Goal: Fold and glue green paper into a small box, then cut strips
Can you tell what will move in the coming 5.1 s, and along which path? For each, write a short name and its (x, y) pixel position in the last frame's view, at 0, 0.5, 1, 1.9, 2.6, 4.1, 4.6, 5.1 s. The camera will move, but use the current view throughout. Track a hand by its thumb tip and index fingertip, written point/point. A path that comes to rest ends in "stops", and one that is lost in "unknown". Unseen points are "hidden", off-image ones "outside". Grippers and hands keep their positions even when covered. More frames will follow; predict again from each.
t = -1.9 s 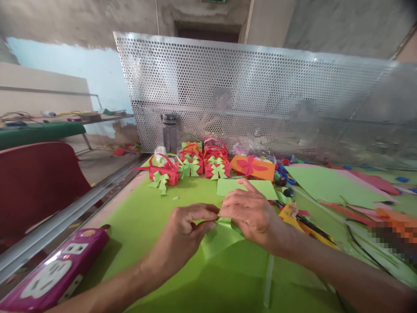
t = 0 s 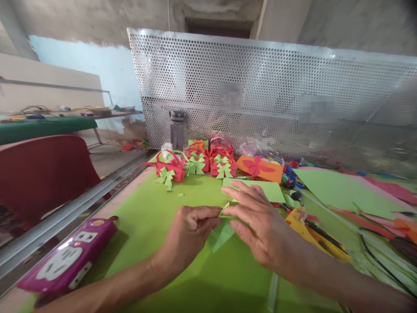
left hand: (220, 219)/(226, 222) (222, 221)/(229, 231) (222, 221)/(227, 231) (221, 220)/(225, 227) (222, 219)/(226, 227) (216, 215)/(222, 222) (223, 218)/(227, 226) (220, 216)/(226, 226)
right hand: (231, 221)/(222, 218) (229, 217)/(229, 225) (230, 214)/(232, 223) (226, 221)/(229, 224) (231, 215)/(234, 225) (231, 214)/(234, 225) (228, 218)/(232, 227) (230, 216)/(229, 224)

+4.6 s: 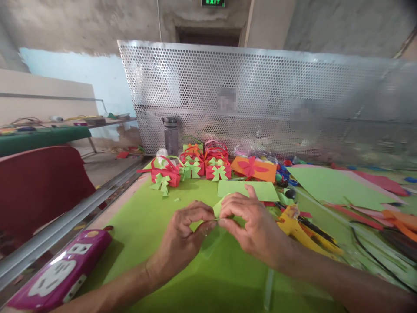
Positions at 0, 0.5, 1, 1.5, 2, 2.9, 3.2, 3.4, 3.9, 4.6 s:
folded green paper box: (215, 230) (214, 228) (213, 229) (213, 221) (217, 221) (244, 207) (235, 201) (223, 203) (214, 206) (226, 214)
yellow hot glue gun: (291, 223) (291, 223) (291, 223) (291, 223) (291, 223) (287, 220) (292, 204) (308, 189) (291, 196) (264, 206)
left hand: (216, 220)/(220, 228) (213, 219)/(219, 228) (213, 218)/(218, 226) (211, 216)/(215, 221) (211, 217)/(213, 217) (235, 207)/(235, 197) (229, 202)/(230, 191) (217, 202)/(219, 190) (204, 203)/(208, 191) (222, 218)/(223, 207)
right hand: (221, 220)/(225, 228) (223, 218)/(223, 226) (225, 220)/(225, 226) (227, 217)/(221, 223) (228, 210)/(224, 217) (298, 238)/(291, 213) (306, 221)/(299, 201) (295, 202)/(290, 199) unknown

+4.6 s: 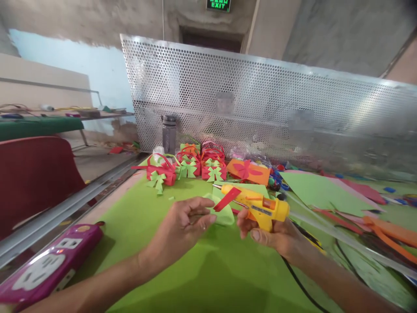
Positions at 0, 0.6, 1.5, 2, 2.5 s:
folded green paper box: (220, 214) (212, 212) (211, 199) (209, 200) (209, 203)
yellow hot glue gun: (257, 207) (260, 196) (259, 220) (259, 221) hidden
short red paper strip: (227, 200) (192, 194) (152, 187) stops
left hand: (216, 217)/(217, 206) (191, 192)/(191, 192) (205, 206)/(205, 195) stops
right hand: (253, 233)/(244, 222) (251, 217)/(247, 209) (256, 248)/(245, 236) (254, 250)/(244, 234) unknown

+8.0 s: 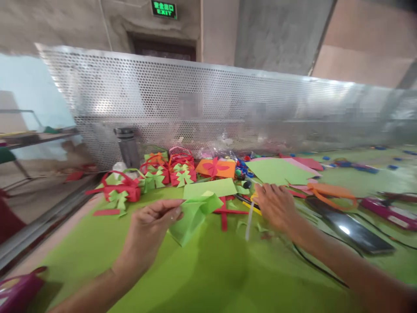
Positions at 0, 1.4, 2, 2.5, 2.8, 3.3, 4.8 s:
folded green paper box: (193, 215) (159, 238) (159, 234) (158, 237) (156, 237) (159, 244) (167, 228)
yellow hot glue gun: (258, 197) (260, 205) stops
left hand: (182, 210)/(181, 204) (159, 230)/(163, 231) (158, 231)/(164, 233) (156, 230)/(163, 233) (155, 228)/(160, 234) (153, 229)/(160, 233) (145, 215)/(146, 212)
right hand: (255, 197)/(253, 189) (161, 229)/(164, 232) (165, 225)/(168, 234) (165, 227)/(164, 234) (168, 223)/(162, 232) (171, 226)/(163, 235) (172, 204)/(180, 188)

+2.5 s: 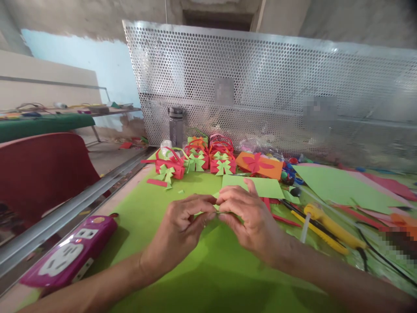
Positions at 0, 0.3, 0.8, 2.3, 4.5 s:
folded green paper box: (215, 221) (213, 221) (215, 229) (218, 214) (229, 235)
left hand: (213, 213)/(220, 219) (213, 212)/(218, 220) (211, 212)/(218, 218) (196, 193)/(198, 192) (214, 210)/(208, 207)
right hand: (221, 213)/(220, 220) (224, 210)/(218, 217) (225, 213)/(218, 221) (233, 193)/(232, 176) unknown

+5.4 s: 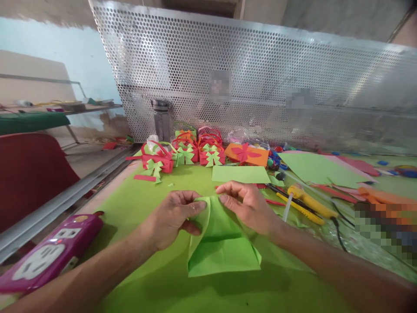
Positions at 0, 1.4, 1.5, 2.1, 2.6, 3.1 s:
folded green paper box: (220, 238) (219, 246) (221, 236) (252, 209) (257, 197) (238, 195)
yellow hot glue gun: (306, 198) (306, 198) (306, 198) (305, 187) (298, 191) (296, 191)
left hand: (210, 206)/(206, 209) (214, 210)/(212, 211) (212, 204)/(210, 205) (238, 192)/(236, 185) (237, 188)/(239, 178) (214, 184)/(218, 179)
right hand: (218, 196)/(217, 197) (219, 204)/(218, 210) (221, 198)/(219, 204) (286, 182)/(286, 176) (298, 195)/(298, 187) (302, 193)/(300, 187)

